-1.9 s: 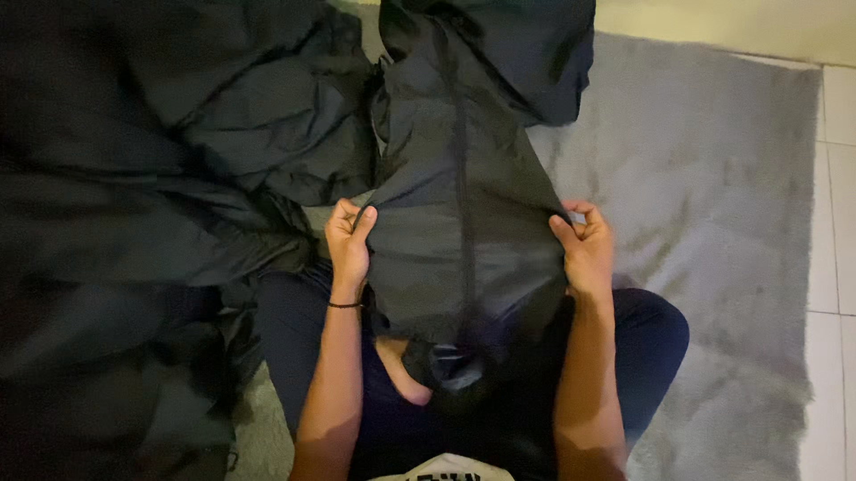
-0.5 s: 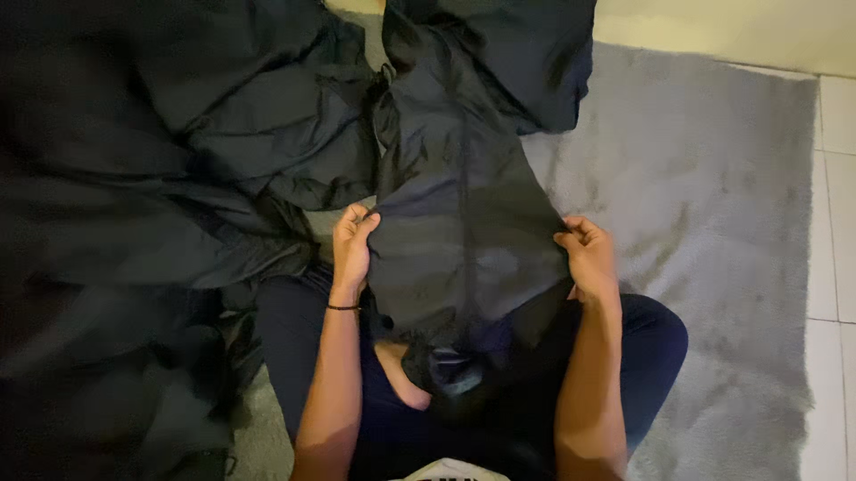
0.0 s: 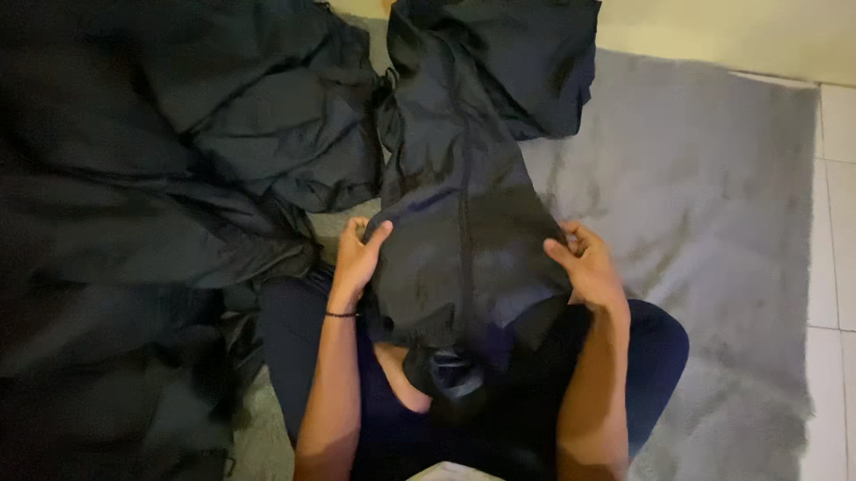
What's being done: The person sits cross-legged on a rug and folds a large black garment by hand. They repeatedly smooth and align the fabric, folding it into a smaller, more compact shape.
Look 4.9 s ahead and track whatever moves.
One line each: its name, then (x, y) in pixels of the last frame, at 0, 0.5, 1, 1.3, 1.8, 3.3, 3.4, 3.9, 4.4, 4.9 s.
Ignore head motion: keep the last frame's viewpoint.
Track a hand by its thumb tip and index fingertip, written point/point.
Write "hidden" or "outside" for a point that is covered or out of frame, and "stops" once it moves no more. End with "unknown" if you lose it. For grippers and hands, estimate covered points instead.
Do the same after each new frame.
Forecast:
left hand: (389, 226)/(377, 231) (404, 274)/(408, 265) (363, 226)/(371, 216) (388, 253)/(393, 258) (397, 259)/(366, 232) (381, 227)/(386, 242) (384, 232)/(384, 240) (403, 240)/(400, 249) (406, 243)/(390, 223) (370, 209)/(369, 210)
right hand: (549, 246)/(551, 237) (555, 264)/(558, 263) (562, 237)/(557, 245) (558, 263)/(566, 274) (552, 236)/(560, 233) (582, 218)/(572, 236) (579, 220)/(572, 235) (547, 229)/(551, 245) (545, 228)/(545, 236) (549, 222)/(551, 234)

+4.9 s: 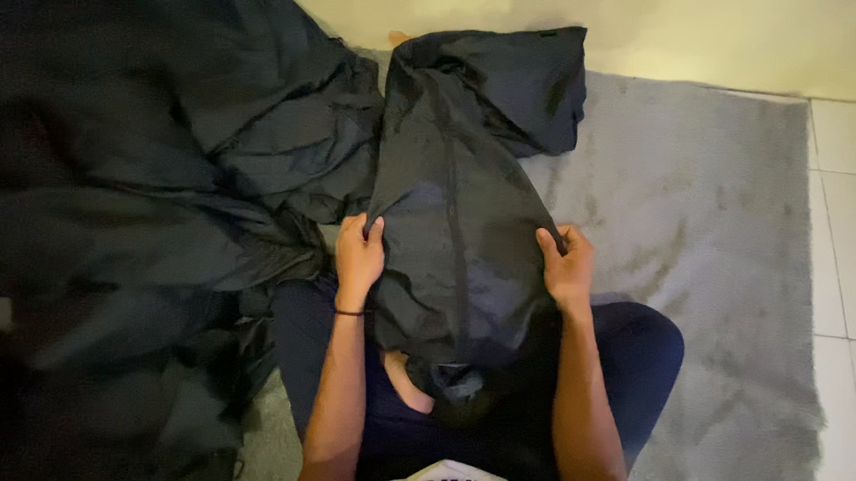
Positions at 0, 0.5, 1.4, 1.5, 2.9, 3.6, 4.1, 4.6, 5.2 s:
left hand: (375, 220)/(375, 221) (373, 230)/(376, 239) (377, 231)/(379, 240) (381, 232)/(383, 241) (377, 229)/(376, 240) (418, 224)/(396, 220) (393, 214)/(389, 214) (385, 268)/(378, 237) (418, 240)/(402, 244)
right hand: (543, 230)/(544, 242) (559, 232)/(565, 232) (575, 224)/(579, 238) (574, 225)/(575, 238) (565, 224)/(575, 238) (503, 240)/(513, 236) (549, 228)/(547, 234) (506, 276)/(523, 282) (472, 239)/(484, 245)

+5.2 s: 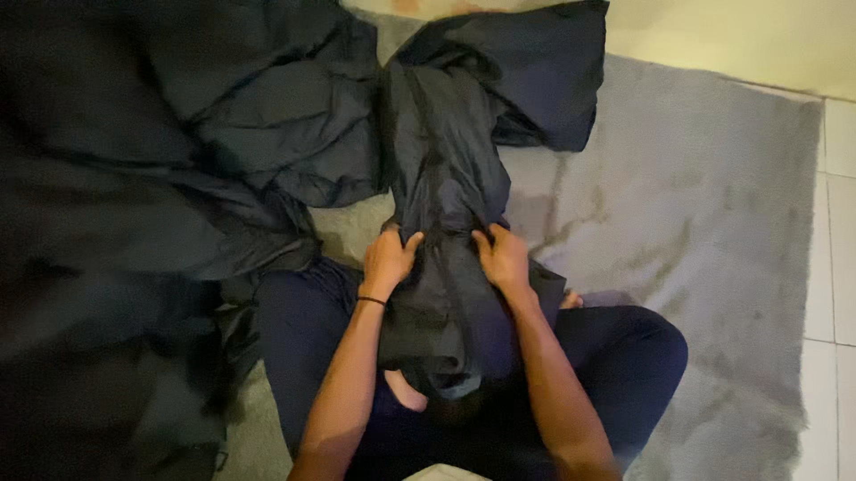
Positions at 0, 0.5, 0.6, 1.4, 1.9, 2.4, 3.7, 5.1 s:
left hand: (418, 229)/(401, 231) (398, 206)/(398, 234) (395, 205)/(397, 228) (406, 211)/(399, 235) (393, 206)/(393, 233) (389, 205)/(391, 230) (406, 220)/(407, 217) (406, 210)/(416, 224)
right hand: (475, 230)/(487, 236) (542, 216)/(550, 227) (553, 215)/(560, 229) (554, 212)/(553, 234) (526, 221)/(538, 241) (538, 211)/(543, 231) (549, 220)/(554, 225) (518, 212)/(527, 227)

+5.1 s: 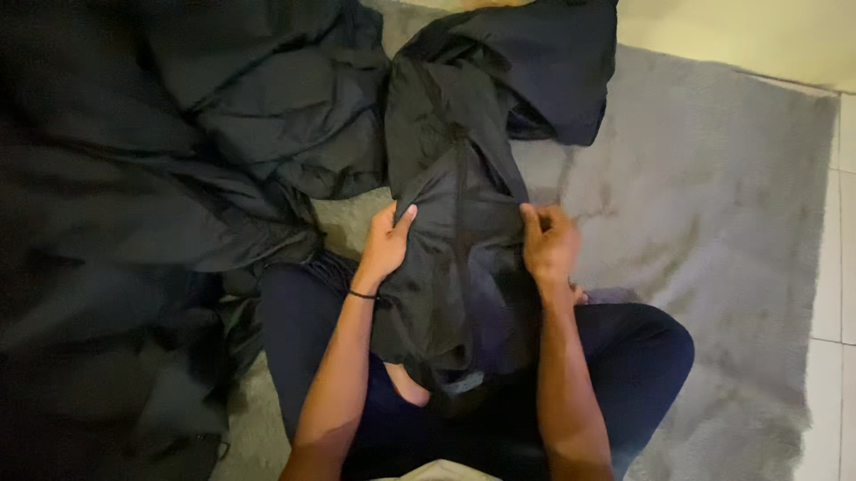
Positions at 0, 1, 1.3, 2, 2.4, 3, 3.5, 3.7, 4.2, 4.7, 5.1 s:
black garment: (465, 200) (475, 202) (472, 201) (469, 197) (473, 197) stops
left hand: (410, 205)/(420, 219) (424, 250)/(416, 249) (443, 271)/(408, 230) (419, 216)/(414, 196) (408, 196)/(409, 196) (379, 204)/(377, 208) (444, 281)/(415, 245) (450, 283)/(419, 230) (475, 256)/(464, 239) (500, 305)/(496, 296) (500, 274)/(467, 259)
right hand: (524, 207)/(532, 223) (522, 241)/(543, 240) (515, 241)/(521, 218) (495, 233)/(513, 223) (546, 203)/(540, 206) (587, 225)/(585, 245) (539, 269)/(541, 247) (520, 224)/(535, 206) (503, 247)/(504, 249) (486, 229)/(496, 229) (526, 207)/(518, 231)

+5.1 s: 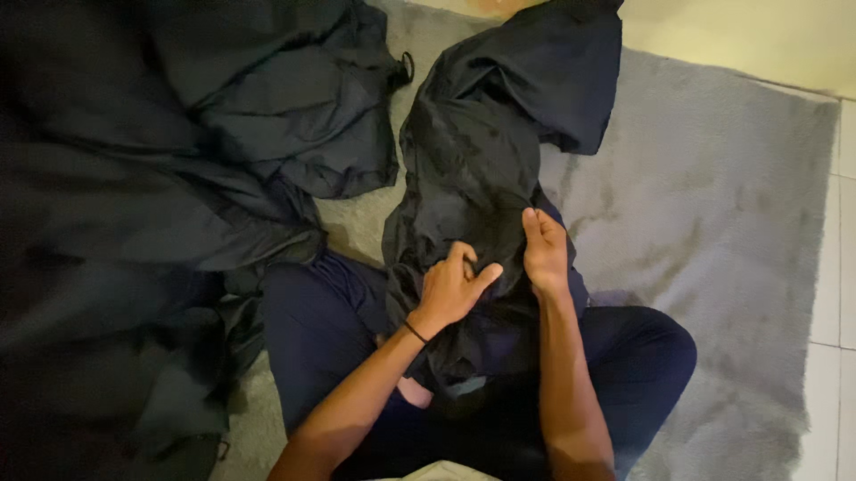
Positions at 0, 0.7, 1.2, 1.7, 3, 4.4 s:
left hand: (505, 278)/(471, 261) (446, 222)/(438, 249) (418, 212)/(419, 234) (414, 203)/(406, 208) (441, 218)/(446, 226) (424, 207)/(431, 214)
right hand: (531, 210)/(523, 234) (500, 230)/(502, 243) (485, 264)/(495, 244) (509, 224)/(508, 230) (507, 241)/(513, 255) (510, 222)/(517, 250)

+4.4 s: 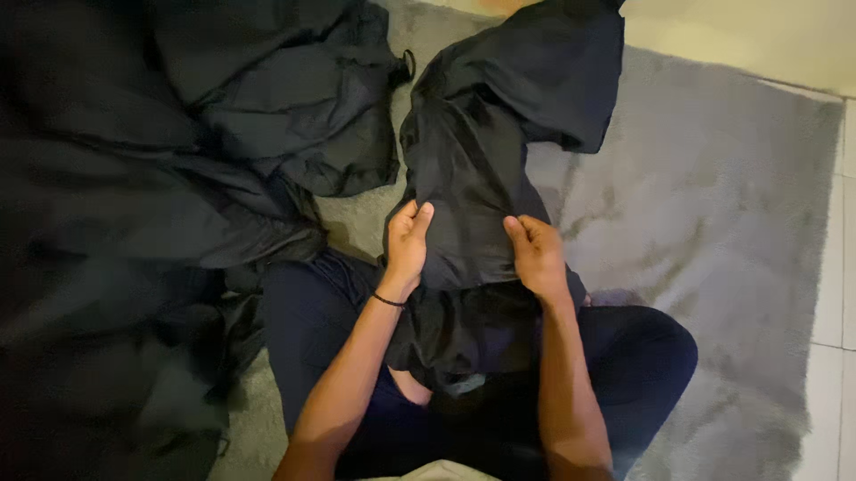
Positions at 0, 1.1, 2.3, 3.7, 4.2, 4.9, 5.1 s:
left hand: (426, 206)/(433, 212) (427, 243)/(433, 226) (424, 206)/(425, 196) (424, 239)/(432, 224) (429, 221)/(418, 220) (429, 212)/(433, 218) (431, 215)/(432, 222)
right hand: (512, 220)/(518, 249) (550, 211)/(545, 224) (526, 214)/(540, 218) (554, 271)/(567, 283) (542, 213)/(550, 212) (537, 213)/(540, 242) (551, 216)/(559, 238)

